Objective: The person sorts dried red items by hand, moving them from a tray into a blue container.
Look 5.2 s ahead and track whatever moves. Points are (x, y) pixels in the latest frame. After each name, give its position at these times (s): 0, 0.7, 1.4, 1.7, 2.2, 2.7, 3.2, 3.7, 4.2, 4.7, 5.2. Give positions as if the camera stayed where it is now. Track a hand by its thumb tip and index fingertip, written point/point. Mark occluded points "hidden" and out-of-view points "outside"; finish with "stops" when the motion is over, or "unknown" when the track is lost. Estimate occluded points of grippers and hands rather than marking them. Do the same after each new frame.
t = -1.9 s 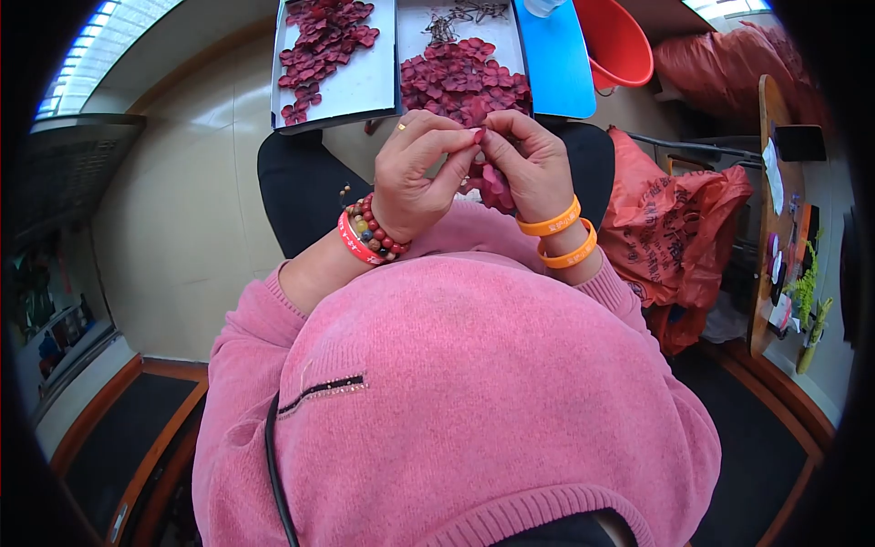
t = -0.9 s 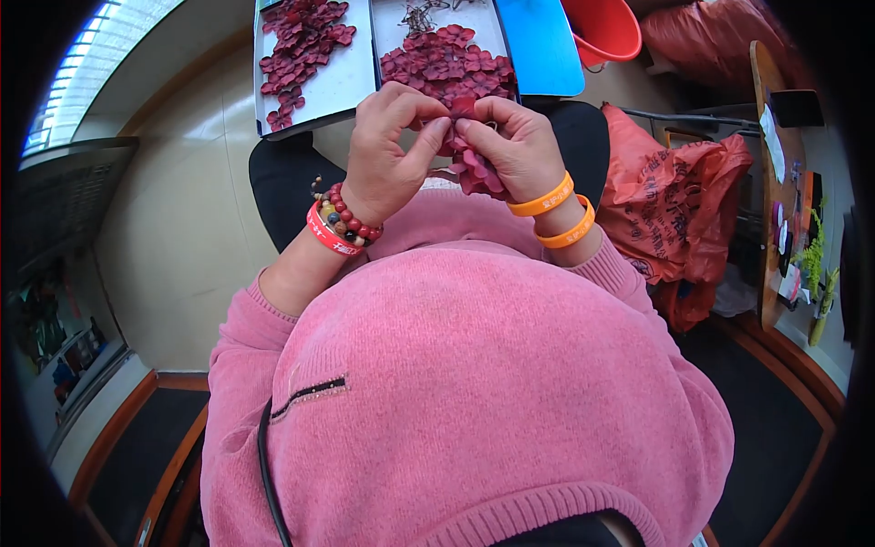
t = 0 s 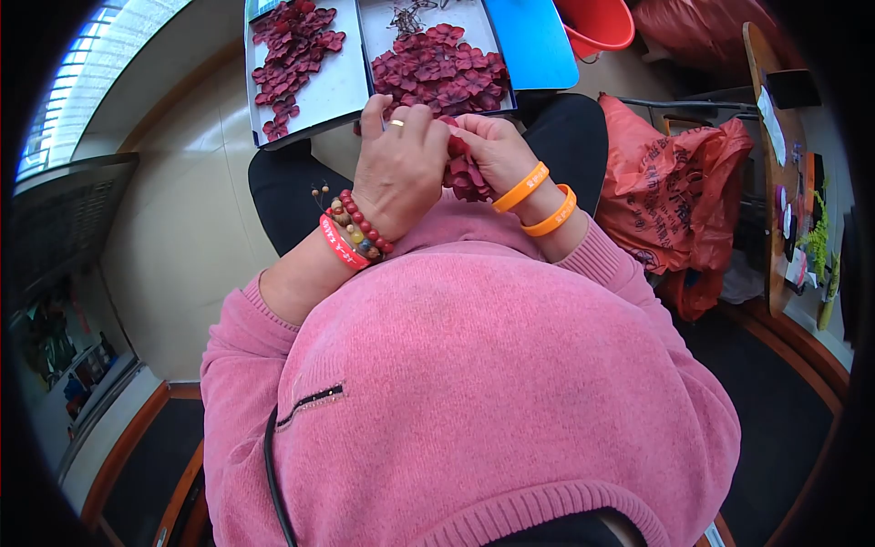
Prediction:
dark red flower sprig: (461, 164) (450, 173) (455, 172) (456, 176) (448, 170) (445, 168) (443, 173) (450, 173) (451, 175) (434, 170) (428, 170)
left hand: (437, 142)/(442, 132) (436, 136)/(436, 131) (437, 140)/(433, 134) (439, 141)/(429, 136) (436, 136)/(429, 127) (419, 133)/(422, 128) (416, 130)/(423, 124) (422, 140)/(426, 127) (422, 139)/(429, 125) (402, 125)/(413, 133) (395, 125)/(421, 129)
right hand: (446, 125)/(440, 139) (452, 128)/(442, 133) (452, 127)/(444, 131) (451, 128)/(444, 132) (446, 128)/(448, 129) (444, 132)/(443, 126) (436, 142)/(433, 133) (443, 143)/(437, 130) (443, 145)/(435, 133) (440, 139)/(434, 133) (430, 158)/(426, 142)

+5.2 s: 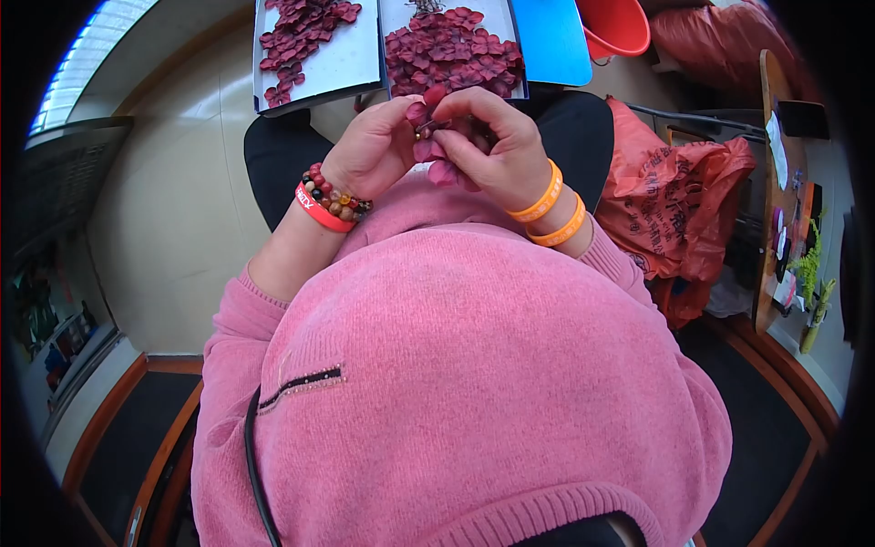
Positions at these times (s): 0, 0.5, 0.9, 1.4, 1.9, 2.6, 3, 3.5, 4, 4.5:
dark red flower sprig: (440, 146) (460, 129) (470, 127) (479, 135) (467, 142) (477, 137) (477, 135) (448, 130) (447, 138) (461, 135)
left hand: (411, 97)/(437, 105) (408, 89)/(414, 85) (454, 138)/(455, 128) (440, 121)/(449, 107) (437, 110)/(445, 99) (435, 116)/(445, 101) (443, 120)/(450, 105) (439, 94)/(444, 104) (439, 110)/(444, 123) (448, 101)/(439, 103)
right hand: (446, 134)/(443, 117) (470, 105)/(461, 95) (474, 102)/(481, 88) (479, 101)/(479, 88) (466, 106)/(469, 95) (490, 90)/(479, 87) (487, 95)/(481, 88) (461, 114)/(458, 100) (457, 118)/(453, 107) (471, 117)/(473, 113)

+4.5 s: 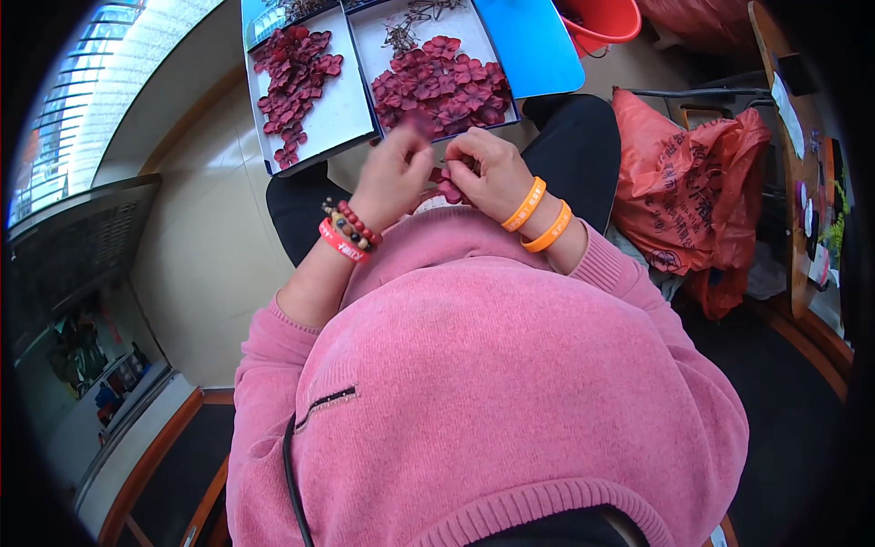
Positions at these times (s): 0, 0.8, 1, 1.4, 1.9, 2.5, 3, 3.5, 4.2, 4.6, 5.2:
dark red flower sprig: (447, 182) (449, 189) (447, 190) (445, 191) (435, 186) (433, 208) (435, 194) stops
small dark red petal cluster: (416, 127) (404, 106) (406, 109) (403, 110) (416, 129) (406, 118) hidden hidden hidden hidden hidden
left hand: (429, 150)/(423, 153) (384, 84)/(381, 95) (384, 84)/(387, 97) (382, 84)/(389, 94) (403, 142)/(404, 148) (389, 135)/(391, 124) (413, 154)/(416, 144) (415, 157)/(420, 151) (427, 163)/(423, 159) (427, 175)/(427, 164) (430, 189)/(432, 180)
right hand: (453, 162)/(455, 157) (451, 168)/(452, 166) (448, 170)/(451, 167) (444, 173)/(446, 169) (429, 163)/(430, 159) (425, 192)/(426, 183) (432, 174)/(432, 170) (437, 173)/(442, 168) (444, 165)/(449, 163) (446, 163)/(447, 158) (450, 173)/(448, 169)

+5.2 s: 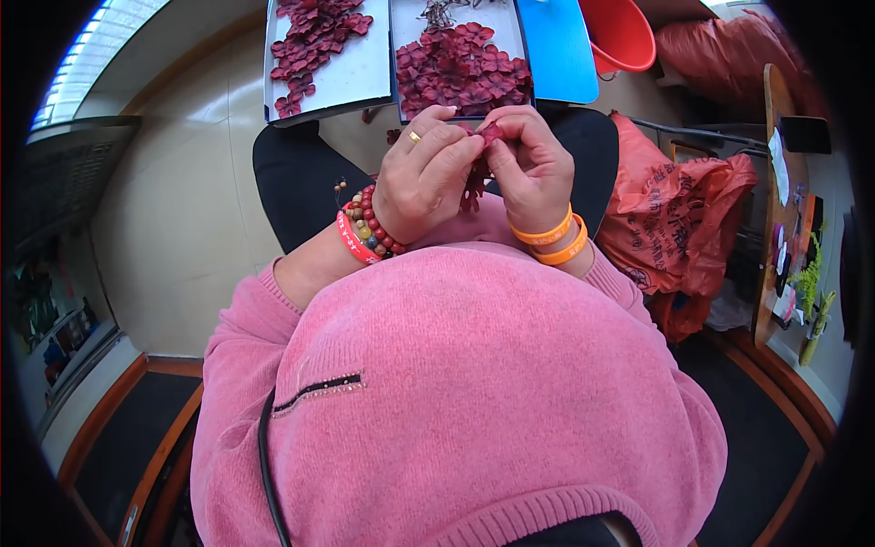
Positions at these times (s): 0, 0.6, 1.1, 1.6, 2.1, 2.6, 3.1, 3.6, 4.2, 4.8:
dark red flower sprig: (477, 161) (476, 150) (484, 141) (475, 142) (475, 143) (479, 146) (483, 143) (480, 144) (469, 155) (467, 156)
left hand: (470, 152)/(479, 141) (471, 159)/(483, 134) (482, 155)/(486, 132) (470, 131)/(475, 113) (466, 130)/(471, 116) (470, 127)/(474, 119) (468, 122)/(475, 115) (466, 130)/(471, 121) (462, 124)/(462, 119) (463, 124)/(460, 117)
right hand: (490, 142)/(491, 137) (488, 132)/(482, 124) (494, 123)/(487, 116) (491, 127)/(491, 121) (487, 128)/(486, 121) (484, 127)/(482, 124) (487, 121)/(482, 120) (481, 126)/(478, 118) (478, 128)/(480, 124) (480, 124)/(486, 115)

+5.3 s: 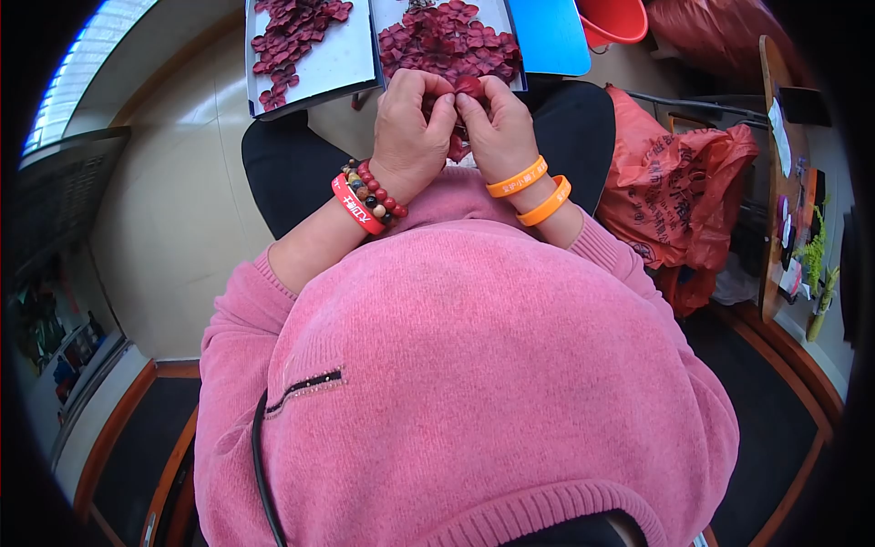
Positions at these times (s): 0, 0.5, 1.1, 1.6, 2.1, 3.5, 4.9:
dark red flower sprig: (457, 126) (449, 127) (452, 127) (459, 134) (459, 137) (456, 137) (442, 142)
right hand: (458, 99)/(460, 92) (457, 115)/(468, 97) (451, 108)/(452, 102) (466, 96)/(465, 102) (462, 94)/(463, 102) (466, 91)/(460, 107) (454, 110)/(455, 113)

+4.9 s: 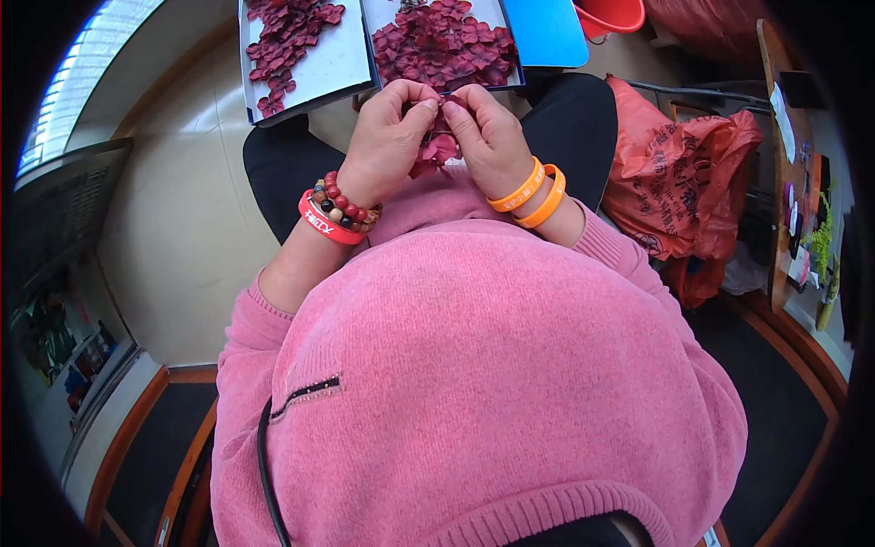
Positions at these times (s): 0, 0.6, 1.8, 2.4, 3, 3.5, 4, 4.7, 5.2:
dark red flower sprig: (437, 141) (440, 141) (420, 156) (425, 161) (425, 167) (430, 168) (432, 172) (427, 175) (421, 173)
left hand: (434, 101)/(437, 102) (433, 106)/(433, 104) (425, 111)/(435, 112) (427, 124)/(440, 119) (427, 121)/(434, 120) (413, 123)/(421, 117) (413, 127)/(423, 123) (417, 133)/(420, 133) (421, 131)/(428, 134)
right hand: (448, 108)/(449, 111) (449, 108)/(447, 106) (441, 126)/(436, 116) (443, 133)/(434, 131) (442, 131)/(432, 128) (437, 135)/(427, 132) (439, 138)/(432, 136) stops

